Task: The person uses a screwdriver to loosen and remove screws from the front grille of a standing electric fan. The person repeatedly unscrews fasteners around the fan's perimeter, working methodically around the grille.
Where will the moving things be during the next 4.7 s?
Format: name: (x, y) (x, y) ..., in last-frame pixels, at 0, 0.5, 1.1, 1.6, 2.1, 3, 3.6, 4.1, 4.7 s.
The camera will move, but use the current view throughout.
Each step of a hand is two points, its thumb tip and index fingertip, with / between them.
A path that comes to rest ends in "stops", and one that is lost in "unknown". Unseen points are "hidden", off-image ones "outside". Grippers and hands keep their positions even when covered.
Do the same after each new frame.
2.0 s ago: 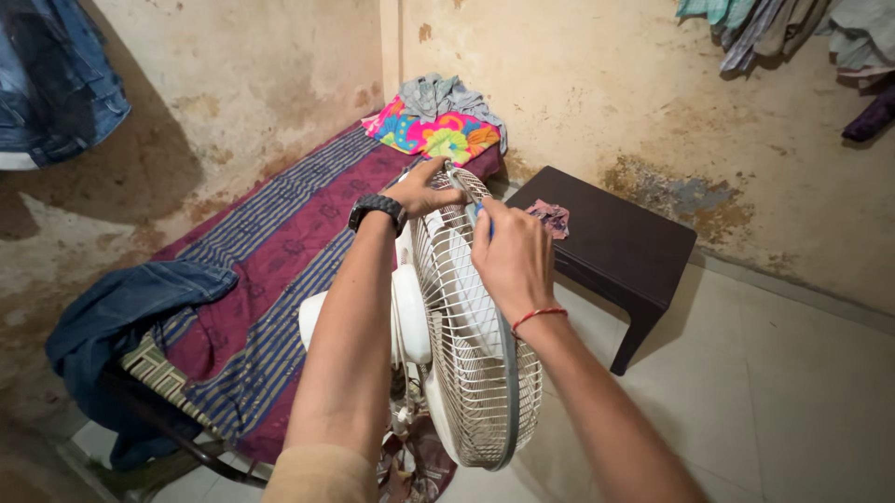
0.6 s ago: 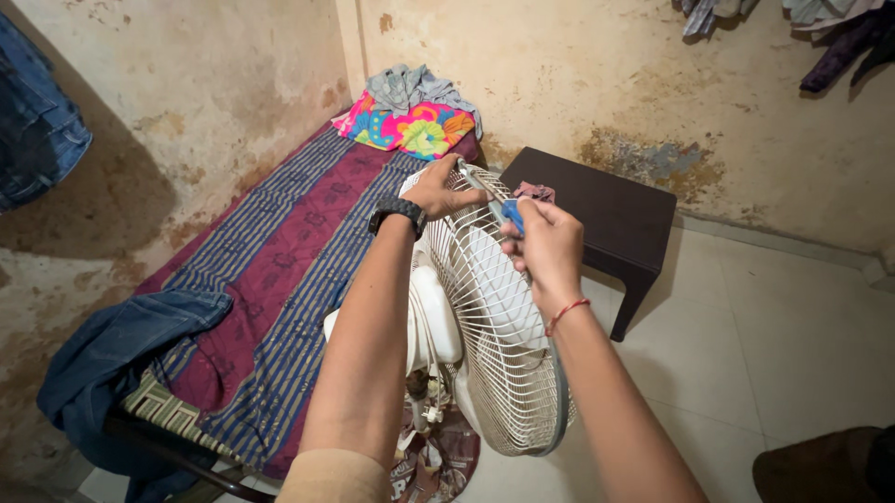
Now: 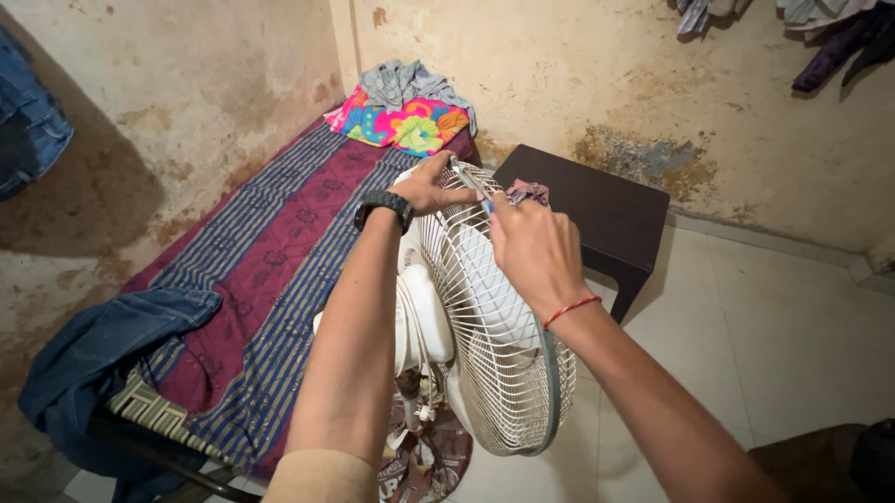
blue-handled screwdriver: (487, 203) (481, 193) (501, 209) (477, 193) (514, 213) (507, 206) stops
right hand: (493, 218)/(502, 207) (471, 222)/(480, 200) (516, 218)/(514, 200) (500, 221)/(469, 198) (532, 214)/(528, 211) (520, 219)/(522, 204) (521, 218)/(523, 202) (520, 217)/(522, 202) (514, 209)/(519, 195)

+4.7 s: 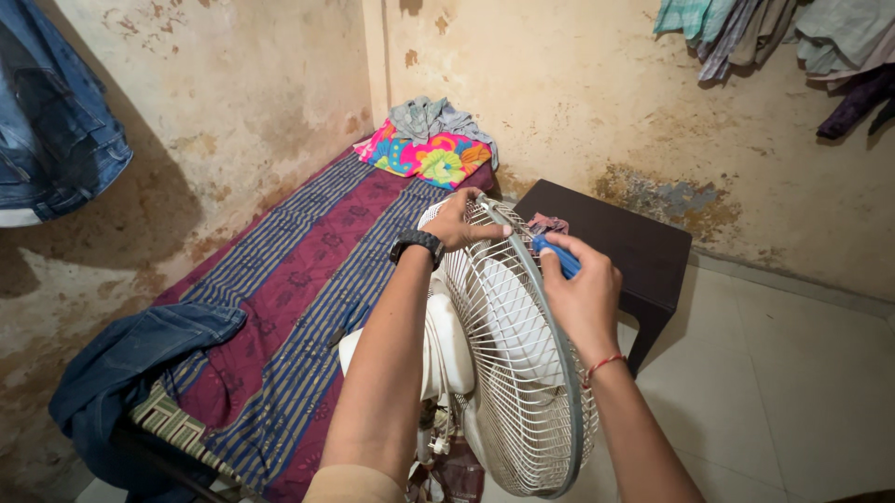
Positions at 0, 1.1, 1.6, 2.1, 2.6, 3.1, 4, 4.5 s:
blue-handled screwdriver: (536, 242) (548, 241) (543, 242) (542, 243) (533, 241) (535, 223) (547, 222) (550, 241)
left hand: (506, 235)/(476, 192) (507, 235)/(477, 193) (507, 236)/(479, 195) (507, 235)/(478, 194) (508, 236)/(481, 195) (503, 231)/(476, 191) (499, 233)/(471, 191) (484, 242)/(464, 198)
right hand: (546, 247)/(551, 234) (568, 242)/(558, 239) (561, 244)/(556, 240) (562, 242)/(559, 240) (543, 244)/(544, 242) (550, 256)/(542, 240) (562, 216)/(557, 213) (556, 271)/(545, 252)

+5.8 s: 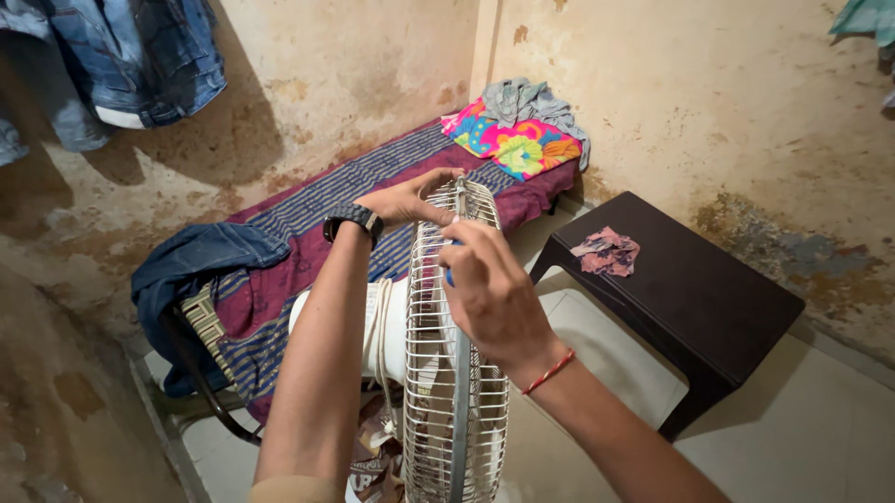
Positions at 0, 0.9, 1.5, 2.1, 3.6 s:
blue-handled screwdriver: (454, 247) (427, 279) (389, 275) (376, 299) (393, 287)
left hand: (450, 223)/(463, 177) (474, 304)/(422, 248) (396, 298)/(378, 279) (384, 320)/(366, 312) (394, 301)/(377, 289)
right hand: (442, 275)/(446, 255) (415, 287)/(422, 273) (438, 194)/(428, 179) (394, 201)/(378, 204) (406, 215)/(393, 212)

